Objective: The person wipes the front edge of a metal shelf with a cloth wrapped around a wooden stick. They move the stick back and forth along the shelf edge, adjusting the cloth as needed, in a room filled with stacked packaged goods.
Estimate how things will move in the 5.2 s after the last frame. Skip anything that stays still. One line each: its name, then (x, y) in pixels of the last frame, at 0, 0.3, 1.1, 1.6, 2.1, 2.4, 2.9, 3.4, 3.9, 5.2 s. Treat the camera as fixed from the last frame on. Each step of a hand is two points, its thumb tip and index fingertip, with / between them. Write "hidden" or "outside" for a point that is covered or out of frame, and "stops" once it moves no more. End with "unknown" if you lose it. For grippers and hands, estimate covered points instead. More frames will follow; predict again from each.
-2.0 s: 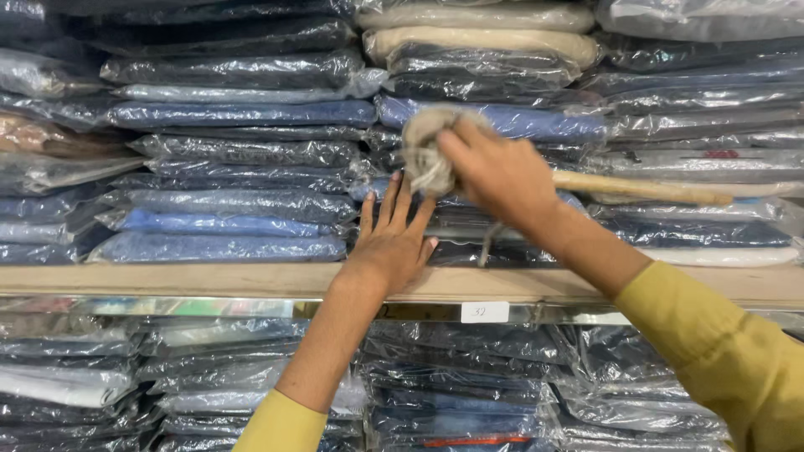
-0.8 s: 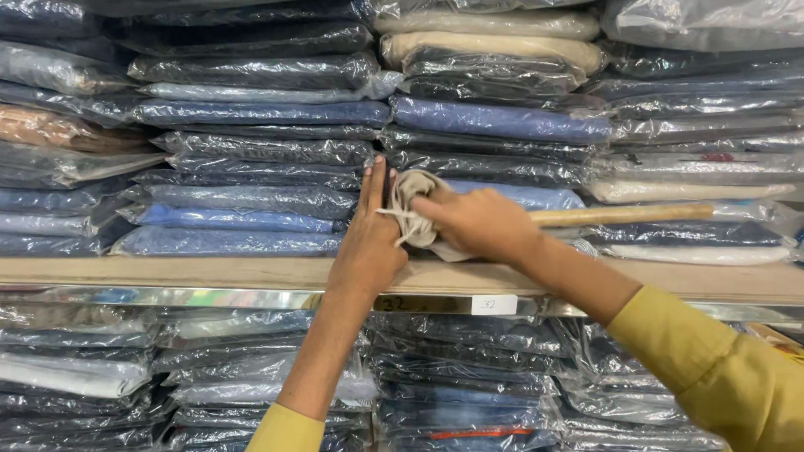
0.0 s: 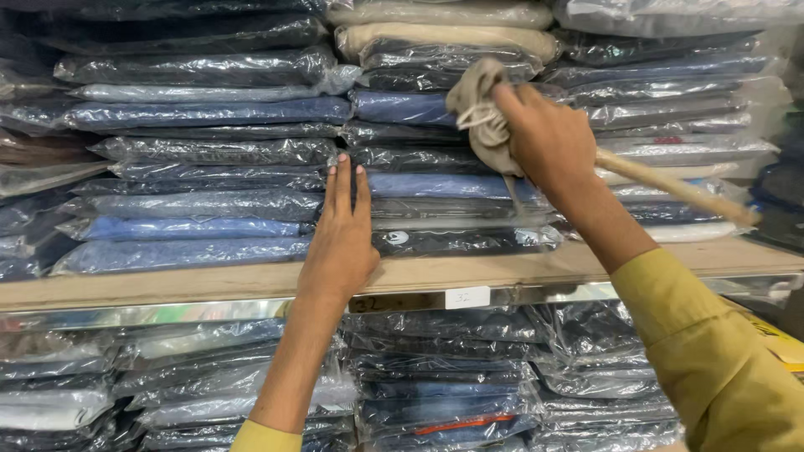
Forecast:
wooden stick duster with beige cloth: (595, 156) (499, 213) (455, 216) (259, 189) (176, 58) (344, 176) (300, 148) (294, 151) (337, 184) (295, 187)
left hand: (357, 248)/(357, 167) (362, 234)/(355, 158) (334, 196)/(335, 180) (134, 210)/(139, 148) (91, 122)/(66, 97) (224, 185)/(223, 176) (162, 170)/(164, 143) (146, 147)/(148, 114) (224, 212)/(201, 158) (195, 217)/(225, 172)
right hand: (493, 120)/(494, 110) (393, 239)/(391, 215) (410, 224)/(378, 183) (352, 198)/(290, 176) (349, 230)/(287, 254) (353, 228)/(293, 251) (345, 231)/(291, 245) (319, 245)/(269, 256) (322, 244)/(312, 238) (308, 255)/(298, 254)

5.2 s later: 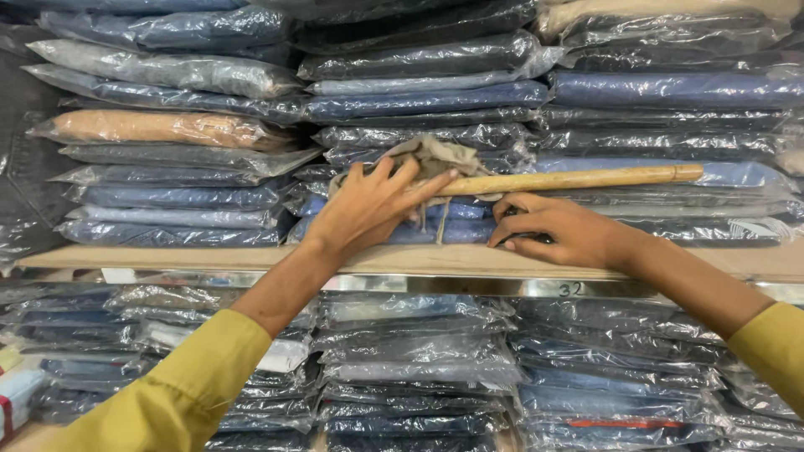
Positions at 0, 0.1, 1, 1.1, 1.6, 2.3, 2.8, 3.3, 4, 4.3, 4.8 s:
wooden stick duster with beige cloth: (502, 183) (500, 185) (533, 88) (528, 79) (488, 151) (536, 173) (550, 165) (471, 139) (412, 130) (532, 142) (426, 131)
left hand: (408, 208)/(444, 169) (417, 203)/(449, 171) (449, 79)/(461, 60) (438, 76)/(453, 62) (412, 154)/(415, 143) (459, 179)/(447, 170) (449, 169)/(444, 163) (397, 169)/(389, 176) (335, 163)/(316, 154) (461, 169)/(448, 163) (345, 161)/(333, 144)
right hand: (509, 248)/(491, 246) (510, 249)/(496, 247) (510, 249)/(495, 246) (508, 248)/(495, 243) (511, 246)/(496, 242) (517, 249)/(509, 244) (519, 243)/(505, 242) (521, 242)/(511, 238) (527, 243)/(513, 238) (531, 248)/(516, 243) (533, 245)/(520, 245)

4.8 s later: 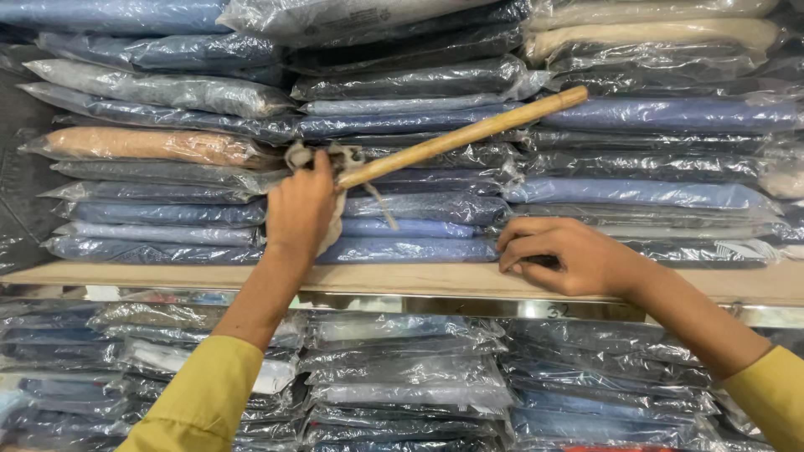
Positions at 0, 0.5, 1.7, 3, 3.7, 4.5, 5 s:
wooden stick duster with beige cloth: (415, 153) (568, 247) (714, 267) outside outside outside outside
left hand: (334, 182)/(322, 165) (464, 231)/(470, 209) (384, 267)/(394, 242) (433, 250)/(423, 247) (470, 245)/(460, 261) (459, 254)/(451, 244) (479, 246)/(460, 235)
right hand: (518, 269)/(506, 269) (495, 258)/(467, 225) (672, 288)/(651, 247) (647, 255)/(670, 261) outside outside outside

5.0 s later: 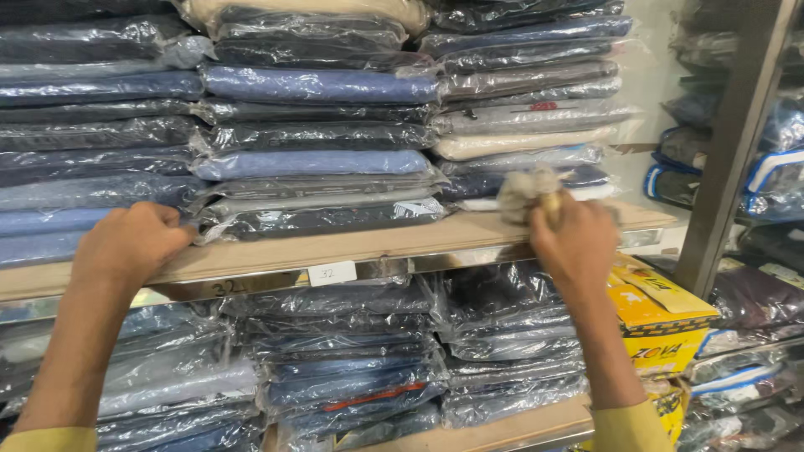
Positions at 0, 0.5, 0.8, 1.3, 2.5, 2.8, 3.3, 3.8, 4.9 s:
wooden stick duster with beige cloth: (550, 211) (339, 304) (476, 271) (144, 326) (102, 261) (62, 259) (34, 335) (241, 306) (332, 234)
left hand: (192, 233)/(179, 222) (173, 229)/(165, 235) (174, 247)/(164, 242) (105, 227)/(105, 204) outside outside outside outside outside
right hand: (537, 210)/(557, 202) (316, 262)/(343, 260) (452, 221)/(472, 223) (128, 254)/(166, 245) (69, 265)/(120, 260) (35, 251)/(84, 244) outside/(46, 272) (230, 236)/(260, 253) (309, 251)/(337, 247)

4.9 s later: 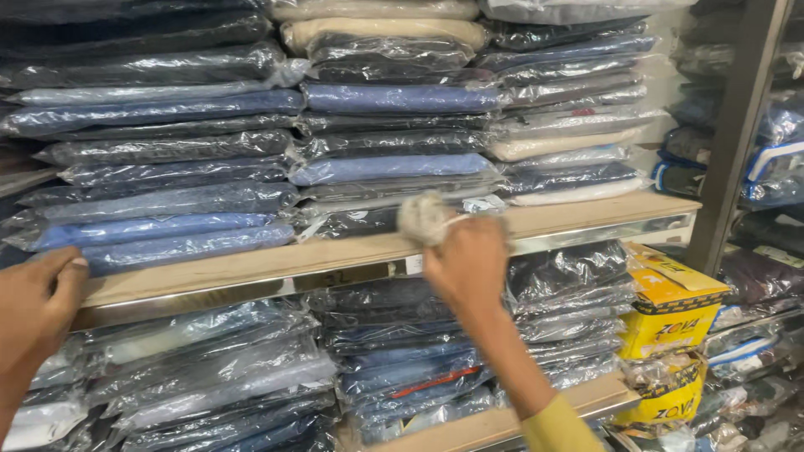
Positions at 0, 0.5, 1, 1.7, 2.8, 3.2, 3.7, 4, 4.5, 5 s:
wooden stick duster with beige cloth: (446, 232) (599, 282) (501, 241) (604, 306) (519, 326) (599, 270) (562, 280) (583, 286) (573, 280) (481, 291)
right hand: (428, 247)/(449, 243) (565, 220)/(589, 229) (494, 247)/(509, 231) (633, 269)/(628, 261) (509, 338)/(490, 330) (578, 270)/(565, 253) (554, 283)/(546, 257) (563, 279)/(556, 272) (551, 271)/(548, 251) (459, 286)/(458, 278)

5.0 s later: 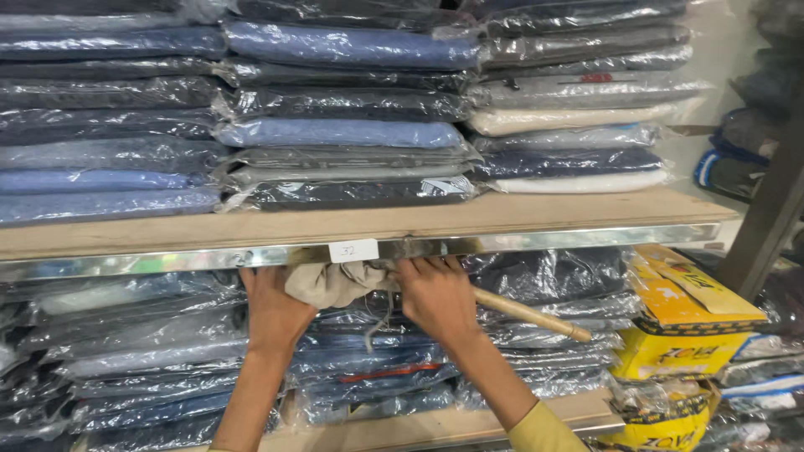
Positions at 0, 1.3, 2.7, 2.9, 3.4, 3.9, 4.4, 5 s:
wooden stick duster with beige cloth: (427, 284) (348, 319) (230, 340) (216, 352) (192, 354) (175, 330) (184, 316) (147, 348)
left hand: (320, 272)/(307, 253) (293, 311)/(277, 285) (141, 341)/(113, 301) (139, 344)/(129, 314) (167, 348)/(143, 313) (159, 349)/(149, 317) (160, 348)/(143, 332) (166, 359)/(155, 330)
right hand: (400, 274)/(402, 264) (315, 305)/(301, 267) (199, 325)/(163, 289) (186, 341)/(142, 310) (152, 350)/(108, 331) (136, 323)/(85, 292) (131, 317)/(85, 285) (112, 338)/(75, 305)

